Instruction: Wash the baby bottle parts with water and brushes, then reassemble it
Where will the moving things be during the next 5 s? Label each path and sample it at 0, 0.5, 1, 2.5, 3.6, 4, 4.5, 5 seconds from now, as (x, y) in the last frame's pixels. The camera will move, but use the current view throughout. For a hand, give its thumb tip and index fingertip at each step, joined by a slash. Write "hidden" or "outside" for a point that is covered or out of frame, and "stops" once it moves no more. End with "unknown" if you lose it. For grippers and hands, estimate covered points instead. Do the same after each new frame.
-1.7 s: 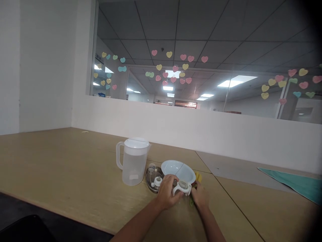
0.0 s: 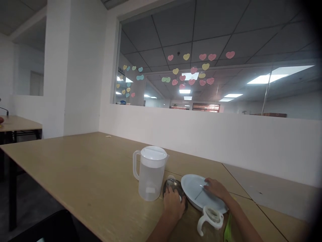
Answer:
thin wire straw brush: (201, 192) (202, 195) (209, 184) (209, 173) (223, 171) (215, 189) (209, 194) (217, 196)
clear bottle straw with white weight: hidden hidden hidden (178, 185) (201, 177) (198, 185) (193, 185) (193, 186)
left hand: (183, 195)/(176, 192) (183, 193)/(175, 192) (183, 190)/(176, 194) (176, 182)/(179, 182) (195, 175)/(200, 174) (193, 180)/(197, 180) (195, 184)/(197, 183) (194, 186)/(197, 187)
right hand: (207, 185)/(205, 180) (213, 187)/(210, 186) (209, 174)/(207, 175) (209, 164)/(205, 163) (215, 157)/(212, 154) (202, 175)/(194, 176) (194, 184)/(192, 185) (202, 176)/(195, 172)

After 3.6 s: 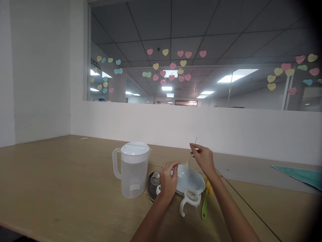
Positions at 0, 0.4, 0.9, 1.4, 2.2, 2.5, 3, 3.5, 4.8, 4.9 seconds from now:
thin wire straw brush: (192, 152) (184, 169) (183, 174) (187, 174) (172, 162) (177, 158) (177, 156) (179, 155) (172, 165) (172, 165)
clear bottle straw with white weight: (180, 166) (178, 174) (174, 176) (175, 177) (173, 175) (173, 175) (173, 174) (174, 176) (171, 173) (171, 175)
left hand: (176, 166)/(181, 164) (175, 171)/(178, 171) (177, 175)/(178, 173) (176, 177)/(179, 177) (175, 176)/(177, 179) (176, 175)/(178, 179) (175, 174)/(177, 178) (176, 176)/(178, 177) (173, 173)/(176, 176) (173, 173)/(176, 177)
right hand: (192, 146)/(190, 145) (182, 165)/(175, 168) (175, 175)/(173, 176) (182, 165)/(176, 164) (174, 162)/(166, 162) (180, 155)/(172, 154) (176, 162)/(169, 161) (179, 166)/(172, 168) (177, 166)/(168, 167) (176, 169)/(168, 172)

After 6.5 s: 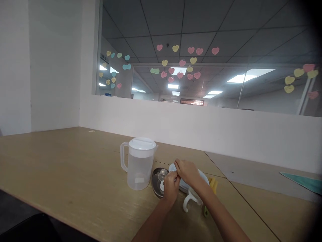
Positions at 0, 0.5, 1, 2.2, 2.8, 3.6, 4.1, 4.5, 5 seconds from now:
thin wire straw brush: hidden hidden (176, 165) (191, 164) (193, 171) (187, 174) (181, 177) stops
clear bottle straw with white weight: (178, 175) (174, 174) (176, 173) (182, 176) (185, 177) (179, 169) (183, 176) (185, 181) (187, 175)
left hand: (177, 175)/(181, 180) (176, 172)/(179, 176) (177, 172)/(180, 175) (182, 176)/(185, 180) (184, 179)/(188, 181) (179, 174)/(182, 176) (168, 177)/(171, 171) (166, 181)/(167, 174) (166, 180)/(168, 175)
right hand: (175, 162)/(178, 166) (174, 162)/(177, 167) (172, 160)/(178, 165) (191, 154)/(195, 164) (196, 170)/(196, 170) (179, 172)/(182, 174) (187, 180)/(184, 181) (190, 187)/(187, 188) (184, 166)/(183, 169)

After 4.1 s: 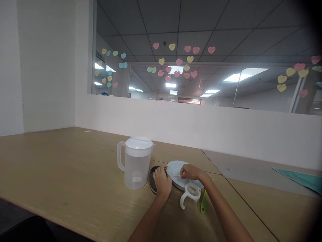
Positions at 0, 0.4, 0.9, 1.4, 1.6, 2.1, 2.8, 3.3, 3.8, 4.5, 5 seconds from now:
clear bottle straw with white weight: (181, 175) (182, 179) (184, 173) (189, 164) (189, 165) (188, 186) (190, 176) (192, 174) (191, 173) (195, 172) (191, 183)
left hand: (165, 176)/(168, 169) (163, 180)/(165, 173) (163, 179)/(166, 174) (164, 175)/(167, 172) (165, 175)/(167, 173) (165, 176)/(168, 173) (166, 176)/(168, 171) (197, 196)/(195, 182) (194, 193)/(194, 185) (191, 193)/(192, 177) (192, 192)/(191, 186)
right hand: (184, 178)/(182, 179) (187, 185)/(184, 186) (181, 165)/(180, 168) (182, 156)/(182, 161) (183, 157)/(184, 163) (184, 187)/(180, 180) (182, 167)/(179, 167) (184, 163)/(181, 162) (186, 163)/(185, 162) (190, 160)/(189, 158) (189, 187)/(188, 174)

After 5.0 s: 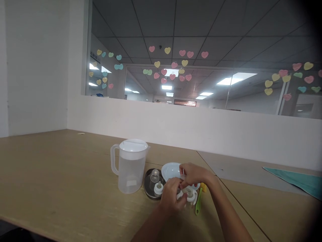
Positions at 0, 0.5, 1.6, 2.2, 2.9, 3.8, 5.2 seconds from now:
baby bottle with white handles: (188, 197) (185, 197) (185, 197) (185, 197) (185, 197) (185, 197) (180, 200)
clear bottle straw with white weight: (185, 186) (185, 194) (185, 192) (185, 192) (185, 192) (185, 192) hidden
white screw collar ring: (158, 188) hidden hidden (174, 166) (194, 166) (197, 170) (189, 191)
clear silicone nipple: (154, 175) (154, 175) (154, 177) (167, 170) (193, 163) (193, 167) (189, 187)
left hand: (186, 194)/(185, 189) (167, 177)/(169, 173) (160, 180)/(161, 181) (167, 173)/(170, 172) (186, 171)/(189, 178) (180, 175)/(184, 169) (179, 201)/(182, 185)
right hand: (183, 189)/(182, 176) (182, 190)/(185, 176) (179, 182)/(182, 173) (175, 175)/(170, 159) (188, 166)/(187, 163) (194, 172)/(191, 166) (184, 184)/(184, 184)

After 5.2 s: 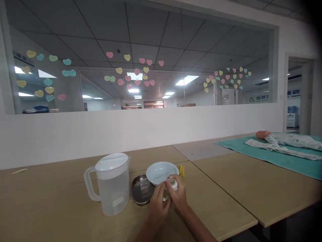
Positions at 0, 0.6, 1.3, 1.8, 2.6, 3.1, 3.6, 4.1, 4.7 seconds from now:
left hand: (168, 197)/(167, 182) (168, 196)/(167, 184) (169, 199)/(165, 183) (170, 199)/(168, 183) (172, 205)/(166, 182) (172, 205)/(166, 182) (172, 202)/(166, 181) (173, 206)/(167, 182) (173, 206)/(166, 181)
right hand: (168, 180)/(169, 180) (170, 181)/(169, 177) (170, 181)/(168, 179) (173, 181)/(170, 180) (169, 181)/(169, 179) (171, 183)/(171, 177) (171, 183)/(172, 179) (175, 181)/(168, 179) (174, 181)/(172, 182)

